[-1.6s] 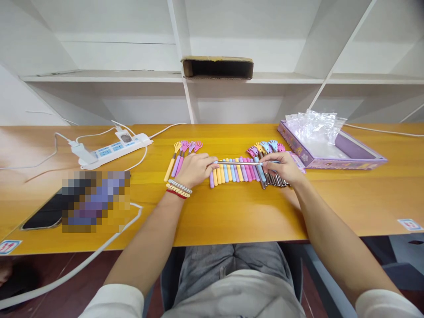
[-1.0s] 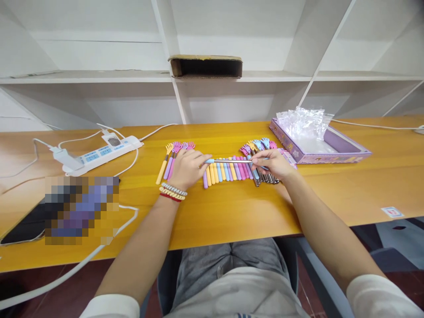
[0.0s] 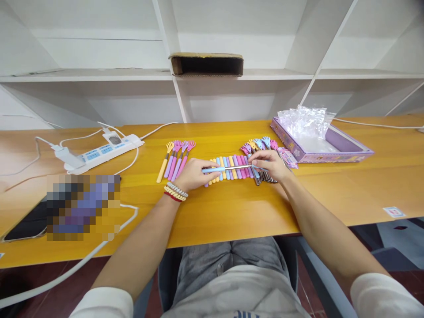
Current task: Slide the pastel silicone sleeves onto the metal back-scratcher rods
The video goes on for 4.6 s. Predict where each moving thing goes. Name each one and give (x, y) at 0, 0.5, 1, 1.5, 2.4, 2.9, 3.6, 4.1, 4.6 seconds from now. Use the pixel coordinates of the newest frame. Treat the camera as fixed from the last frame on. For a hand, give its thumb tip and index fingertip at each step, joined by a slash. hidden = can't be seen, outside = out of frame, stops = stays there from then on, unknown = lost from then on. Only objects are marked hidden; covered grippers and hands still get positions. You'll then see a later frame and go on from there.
blue back scratcher with blue sleeve: (235, 168) (233, 170) (234, 169) (240, 167) (157, 154) (159, 157) (160, 157) stops
left hand: (219, 174)/(220, 169) (224, 174)/(225, 170) (228, 175)/(227, 171) (229, 172)/(227, 169) (157, 159)/(152, 164) (161, 161)/(156, 164) (160, 161)/(157, 165) (164, 160)/(159, 166) (166, 163)/(164, 164)
right hand: (251, 163)/(250, 163) (246, 169)/(247, 174) (249, 169)/(248, 171) (258, 155)/(256, 158) (262, 154)/(255, 146) (260, 154)/(253, 148) (265, 146)/(261, 148) stops

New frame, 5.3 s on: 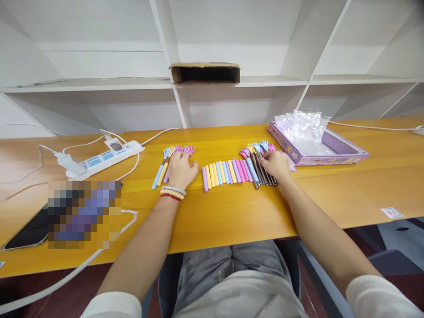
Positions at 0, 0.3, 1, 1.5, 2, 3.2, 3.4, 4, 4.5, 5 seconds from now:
metal rod with blue claw: (268, 163) (268, 163) (268, 163) (268, 150) (258, 154) (249, 165) (246, 170) (265, 161) (262, 159) (262, 158)
blue silicone sleeve: (252, 170) (252, 170) (252, 170) (252, 170) (252, 170) (240, 172) (236, 181) (222, 176) (224, 178) (219, 173)
left hand: (193, 161)/(191, 156) (202, 165)/(201, 162) (206, 168)/(206, 166) (206, 168)/(206, 166) (207, 168)/(207, 166) (218, 167)/(219, 165) (229, 179)/(229, 176) (229, 176)/(230, 174) (230, 178)/(230, 176) (224, 174)/(227, 168)
right hand: (262, 158)/(263, 160) (261, 157)/(264, 160) (258, 156)/(264, 159) (268, 149)/(269, 153) (251, 156)/(255, 160) (238, 169)/(243, 177) (234, 180)/(238, 184) (262, 145)/(262, 163) (260, 145)/(256, 160) (253, 152)/(248, 161)

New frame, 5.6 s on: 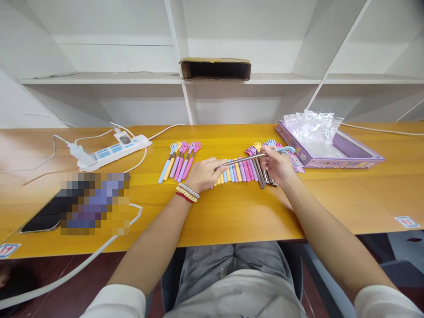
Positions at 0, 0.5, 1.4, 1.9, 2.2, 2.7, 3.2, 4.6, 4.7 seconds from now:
metal rod with blue claw: (255, 156) (242, 158) (243, 168) (244, 170) (243, 171) (242, 173) (243, 173) (172, 154) (172, 154)
blue silicone sleeve: (212, 168) (205, 164) (208, 169) (213, 172) (216, 174) (220, 175) (224, 176) (168, 164) (168, 164)
left hand: (226, 167)/(228, 163) (214, 164)/(215, 156) (216, 171)/(214, 173) (222, 174)/(214, 180) (224, 176)/(219, 176) (226, 178)/(222, 178) (229, 177)/(224, 178) (175, 155)/(172, 160) (176, 156)/(172, 159)
right hand: (265, 148)/(263, 152) (259, 155)/(263, 159) (264, 168)/(262, 168) (258, 167)/(256, 168) (251, 171)/(251, 171) (244, 175)/(246, 174) (242, 175)/(245, 175) (254, 158)/(251, 158) (254, 158)/(251, 159)

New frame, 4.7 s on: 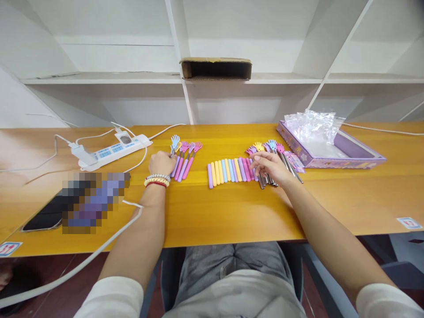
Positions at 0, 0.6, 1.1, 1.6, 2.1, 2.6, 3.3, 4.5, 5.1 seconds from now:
metal rod with purple claw: hidden hidden hidden hidden hidden hidden (271, 164) (271, 162) (276, 156)
left hand: (176, 156)/(173, 159) (171, 155)/(170, 155) (191, 153)/(191, 151) (207, 162)/(211, 160) (219, 169)/(216, 159) (219, 189)/(214, 156) (213, 196)/(212, 159) stops
right hand: (254, 158)/(251, 159) (258, 154)/(257, 157) (272, 153)/(270, 156) (273, 157)/(276, 158) (272, 157)/(276, 160) (275, 158)/(276, 158) (283, 152)/(281, 153) (270, 158)/(273, 160) (279, 148)/(275, 153)

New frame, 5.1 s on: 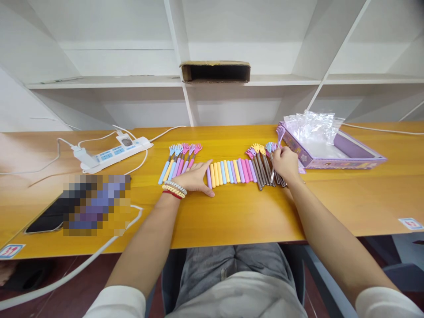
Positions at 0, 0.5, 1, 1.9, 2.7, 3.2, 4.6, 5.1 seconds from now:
metal rod with purple claw: (276, 157) (271, 154) (267, 155) (260, 157) (255, 158) (244, 159) (244, 165) (245, 171)
purple silicone sleeve: (209, 177) (209, 160) (198, 164) (223, 173) (221, 173) (210, 166) (209, 167) (221, 173)
left hand: (214, 197)/(212, 160) (214, 168)/(215, 151) (204, 162)/(201, 151) (229, 175)/(230, 170) (231, 171)/(234, 169) (219, 165)/(220, 165) (218, 169)/(209, 171) (228, 175)/(216, 181)
right hand: (278, 149)/(275, 154) (271, 147)/(269, 153) (266, 150)/(264, 154) (259, 155)/(263, 153) (255, 160)/(258, 157) (270, 149)/(275, 140) (260, 165)/(260, 162) (247, 173)/(246, 172)

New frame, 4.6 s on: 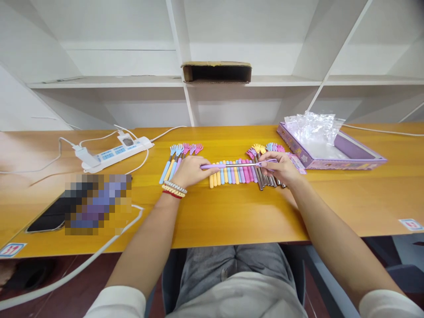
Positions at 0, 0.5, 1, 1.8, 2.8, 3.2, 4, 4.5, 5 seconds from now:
metal rod with purple claw: (245, 165) (246, 171) (246, 171) (212, 136) (172, 154) (171, 155) stops
purple silicone sleeve: (210, 167) (222, 173) (223, 172) (200, 151) hidden hidden (165, 168) stops
left hand: (219, 169)/(210, 171) (229, 175)/(217, 181) (229, 174)/(214, 183) (203, 150)/(206, 149) (173, 159)/(170, 165) (173, 160)/(168, 166) (173, 161)/(167, 165) (205, 161)/(204, 159) (209, 164)/(208, 162)
right hand: (261, 165)/(261, 162) (248, 173)/(247, 172) (248, 172)/(249, 171) (263, 151)/(256, 153) (257, 155)/(257, 161) (255, 157)/(256, 162) (266, 150)/(265, 158) (262, 161)/(264, 163) (263, 163)/(260, 164)

